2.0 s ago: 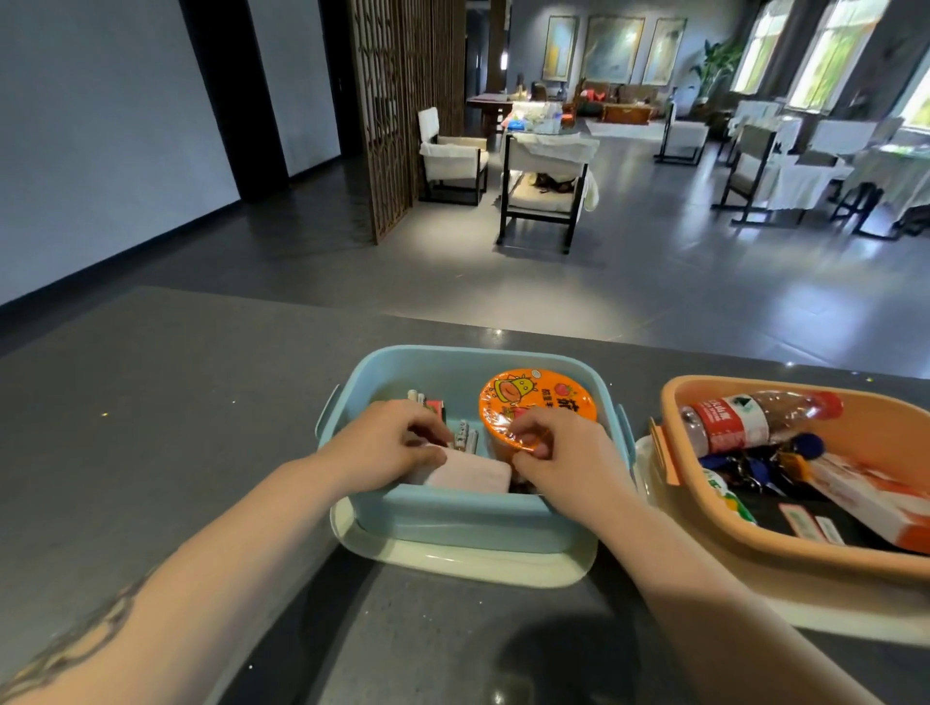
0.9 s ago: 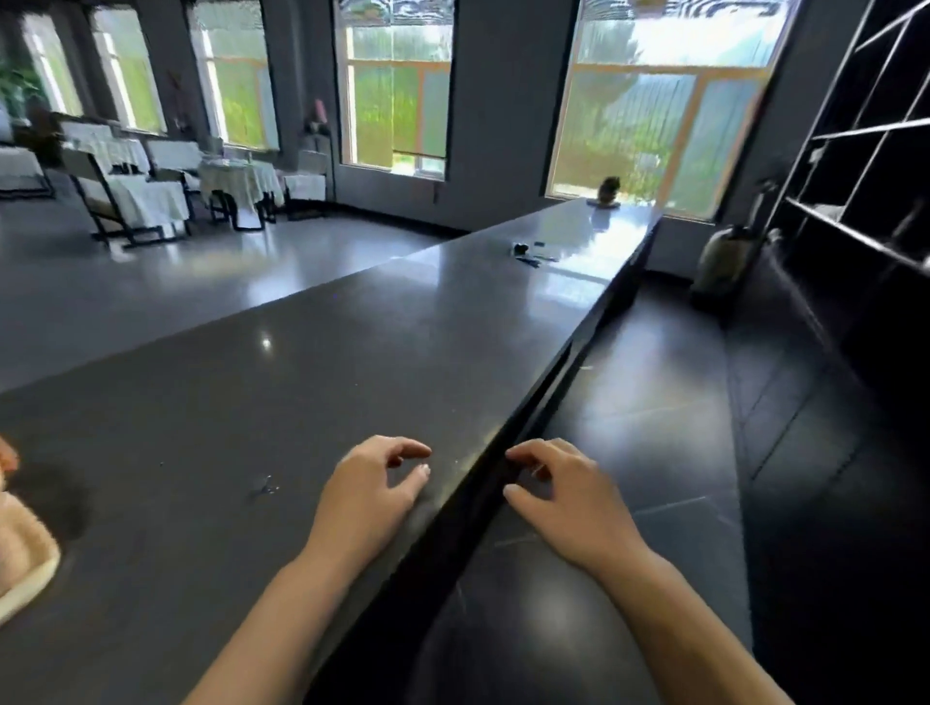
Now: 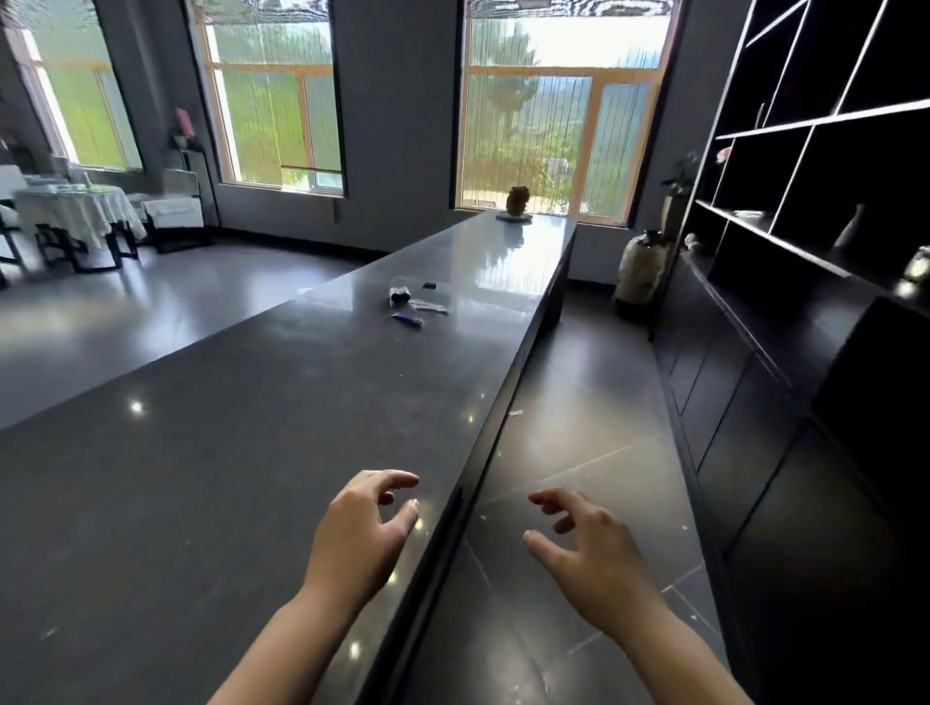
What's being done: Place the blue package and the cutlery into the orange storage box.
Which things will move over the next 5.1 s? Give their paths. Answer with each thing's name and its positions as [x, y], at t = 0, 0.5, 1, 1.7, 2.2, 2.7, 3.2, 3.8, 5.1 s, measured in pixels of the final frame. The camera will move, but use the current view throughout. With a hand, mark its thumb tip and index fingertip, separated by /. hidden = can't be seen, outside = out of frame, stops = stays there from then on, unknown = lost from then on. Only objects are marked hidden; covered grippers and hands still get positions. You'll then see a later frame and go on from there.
small blue tube: [408, 320] [408, 320] [408, 320] [401, 318] [402, 323] [401, 287] [394, 295] [399, 303] [401, 289]
wrapped plastic cutlery: [429, 307] [429, 307] [429, 307] [427, 305] [425, 307] [440, 287] [436, 272] [423, 285] [423, 285]
left hand: [418, 504]/[423, 483] [485, 368]/[485, 357] [445, 319]/[445, 311] [417, 312]/[400, 309] [413, 317]/[400, 314] [408, 286]/[400, 282] [410, 293]/[390, 288] [414, 297]/[392, 295] [408, 285]/[395, 278]
right hand: [522, 530]/[521, 493] [547, 360]/[541, 346] [499, 308]/[495, 300] [432, 299]/[432, 294] [435, 303]/[439, 303] [448, 288]/[456, 286] [438, 275]/[448, 272] [423, 283]/[431, 285] [430, 285]/[434, 285]

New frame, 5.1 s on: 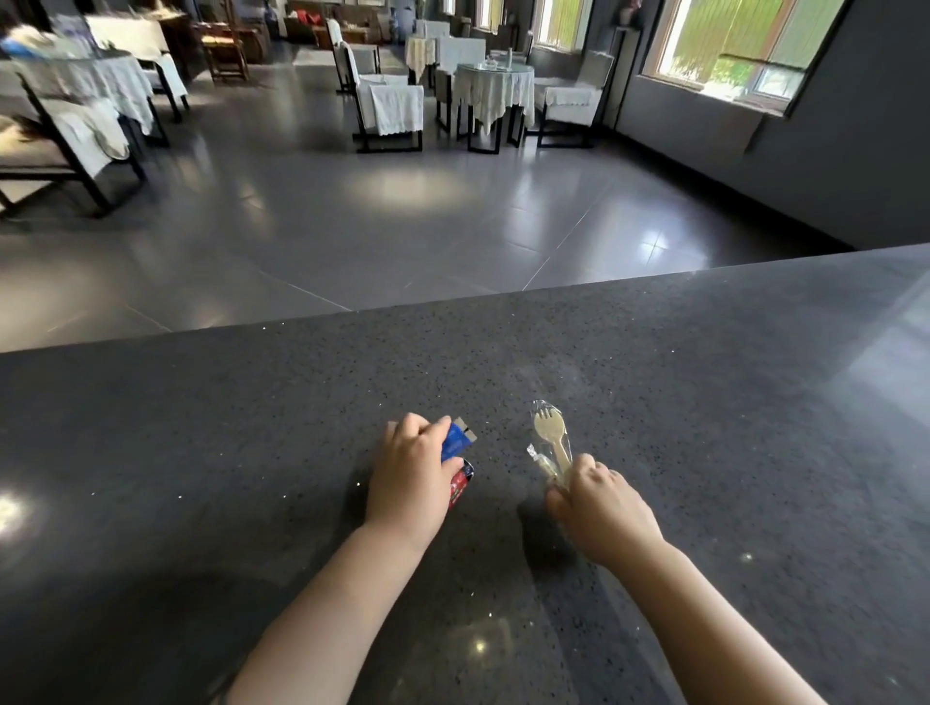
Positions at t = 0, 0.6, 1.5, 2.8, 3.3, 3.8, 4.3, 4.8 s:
small blue tube: [455, 439] [449, 455] outside hidden hidden hidden hidden hidden
wrapped plastic cutlery: [552, 448] [544, 461] outside hidden hidden hidden hidden hidden
red battery two-pack: [459, 481] [449, 487] outside hidden hidden hidden hidden hidden
left hand: [460, 448]/[447, 405] [466, 486]/[433, 419] outside unknown
right hand: [550, 476]/[573, 476] [539, 493]/[564, 498] outside unknown

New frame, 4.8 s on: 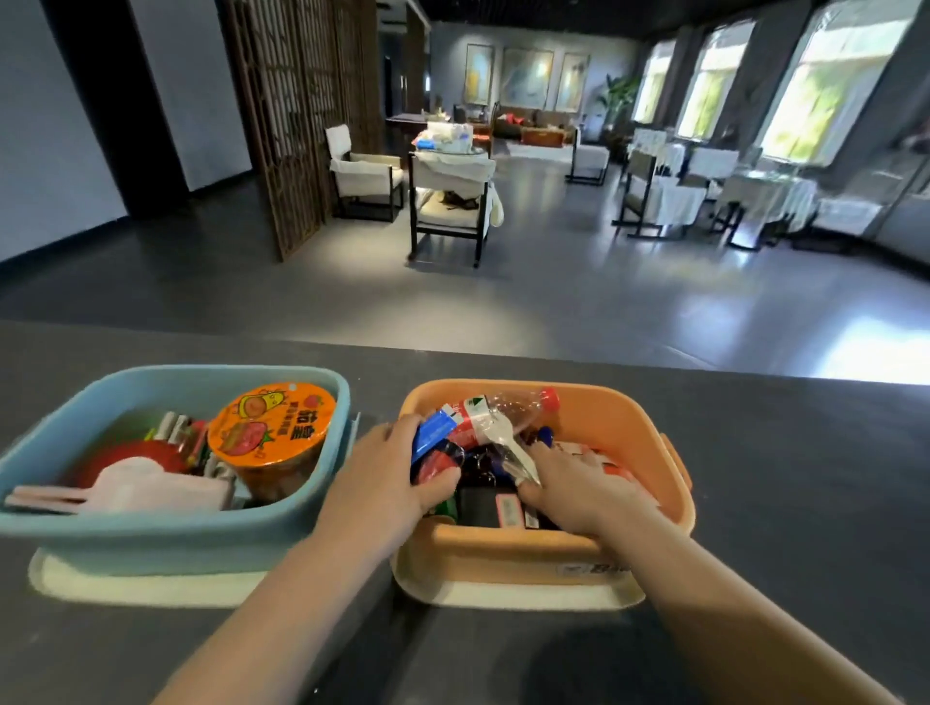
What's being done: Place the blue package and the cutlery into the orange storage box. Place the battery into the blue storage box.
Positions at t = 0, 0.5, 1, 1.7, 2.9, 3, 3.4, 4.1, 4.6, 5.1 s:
small blue tube: [433, 432] [475, 424] [525, 478] [508, 463] [481, 462] stops
wrapped plastic cutlery: [504, 440] [513, 487] [548, 496] stops
red battery two-pack: [437, 464] [476, 449] [512, 503] [499, 497] stops
small blue binder clip: [875, 697] [875, 697] [875, 697] [875, 697] [878, 691] [870, 683] [736, 507] [240, 474] hidden hidden
blue storage box: [174, 465] [174, 465] [174, 465] [174, 465] [174, 465] [174, 465] [174, 465] [174, 465] [174, 465] [223, 465]
left hand: [461, 459]/[427, 406] [497, 447]/[473, 396] [525, 517]/[537, 456] [508, 452]/[513, 435] [755, 670]/[753, 642] [752, 663]/[748, 634] [666, 612]/[661, 583] [138, 514]/[149, 490] [141, 501]/[148, 496] [53, 454]/[58, 405]
right hand: [520, 478]/[526, 468] [505, 487]/[530, 477] [569, 458]/[567, 444] [555, 463]/[554, 451] [862, 684]/[885, 668] [861, 670]/[885, 670] [727, 508]/[735, 506] [229, 479]/[233, 470] [266, 464]/[271, 434] [318, 439]/[326, 397]

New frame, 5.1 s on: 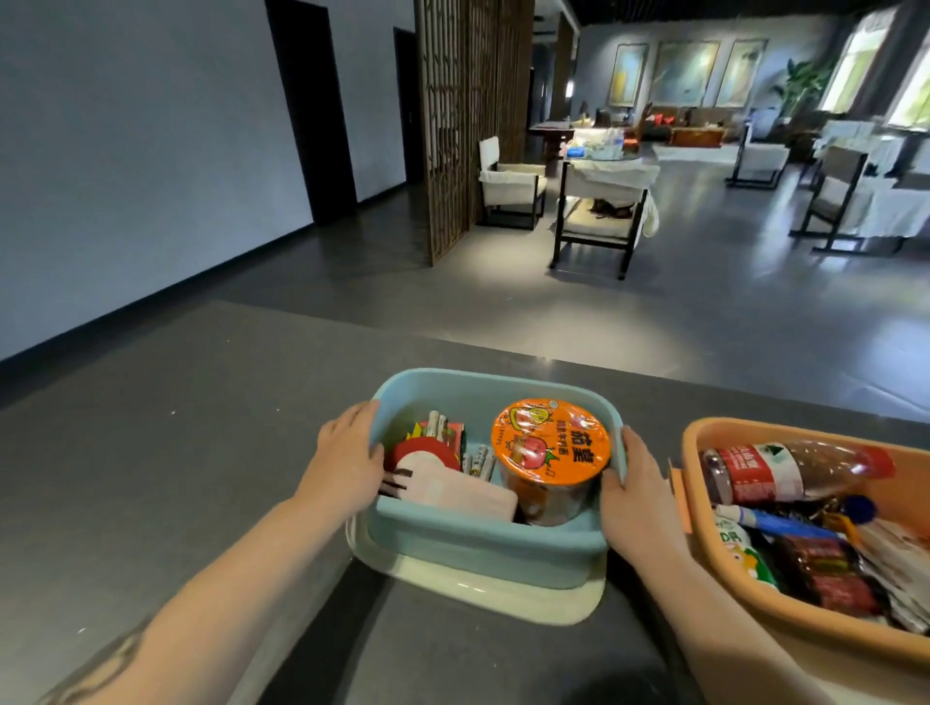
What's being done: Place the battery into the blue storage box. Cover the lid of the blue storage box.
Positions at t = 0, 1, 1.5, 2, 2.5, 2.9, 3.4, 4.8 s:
blue storage box: [491, 472] [159, 505] [42, 591] [23, 637] stops
cream lid with blue handle: [477, 579] [477, 579] [477, 579] [477, 579] [462, 519] [429, 494] [193, 423] [87, 550]
left hand: [376, 441]/[375, 398] outside outside [292, 558]/[310, 512] [438, 597]/[434, 589] [383, 492]/[391, 496] [27, 468]/outside [56, 532]/[40, 479]
right hand: [609, 468]/[610, 424] [325, 435]/[310, 403] [240, 484]/[233, 448] [437, 543]/[436, 501] [520, 616]/[517, 614] [560, 528]/[554, 496] [387, 435]/[374, 395] [219, 459]/[261, 428]

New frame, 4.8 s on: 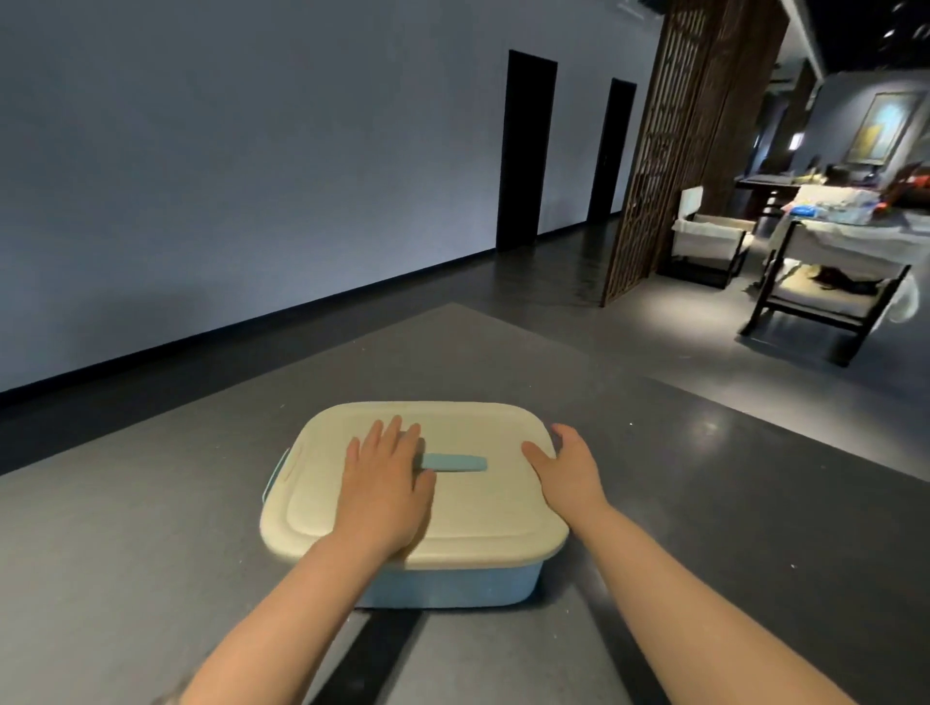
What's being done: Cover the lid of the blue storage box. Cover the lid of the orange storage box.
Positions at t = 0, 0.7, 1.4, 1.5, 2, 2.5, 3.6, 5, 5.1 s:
cream lid with blue handle: [417, 480] [411, 481] [431, 484] [430, 485] [429, 484] [581, 511] outside stops
left hand: [426, 459]/[415, 415] [488, 468]/[479, 431] [315, 479]/[289, 470] [311, 479]/[284, 468] [307, 480]/[278, 457] [456, 486]/[431, 449] outside outside unknown
right hand: [526, 440]/[550, 424] [526, 472]/[537, 465] [383, 487]/[383, 445] [385, 488]/[385, 445] [385, 489]/[387, 446] [525, 507]/[527, 460] outside unknown

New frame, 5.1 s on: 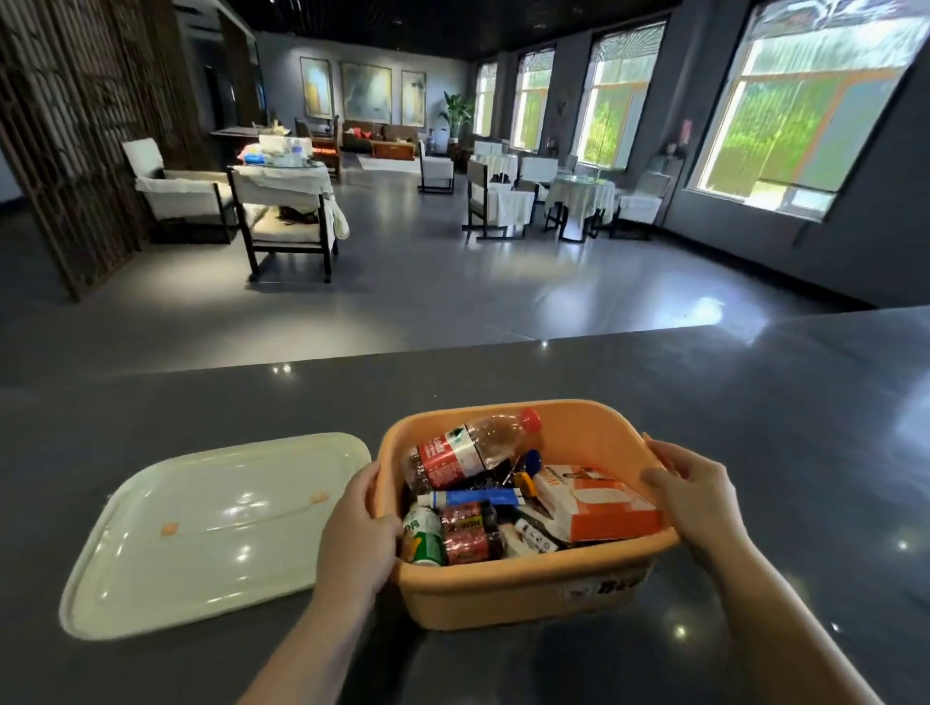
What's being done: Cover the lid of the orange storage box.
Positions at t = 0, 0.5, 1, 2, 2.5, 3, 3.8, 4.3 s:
orange storage box: [523, 509] [544, 494] [551, 582] stops
cream lid with orange handle: [221, 531] [221, 531] [233, 526] [122, 507] [303, 353] [571, 485] [542, 479] [544, 480]
left hand: [392, 513]/[379, 452] [432, 480]/[412, 448] [243, 617]/[237, 599] outside [123, 325]/[63, 329] [460, 454]/[428, 428] [598, 466]/[578, 424] [599, 462]/[582, 422]
right hand: [647, 474]/[645, 440] [647, 470]/[664, 441] [275, 574]/[255, 543] [306, 445]/[311, 423] [484, 290]/[514, 259] [648, 441]/[670, 410] [625, 457]/[642, 465] [637, 457]/[653, 460]

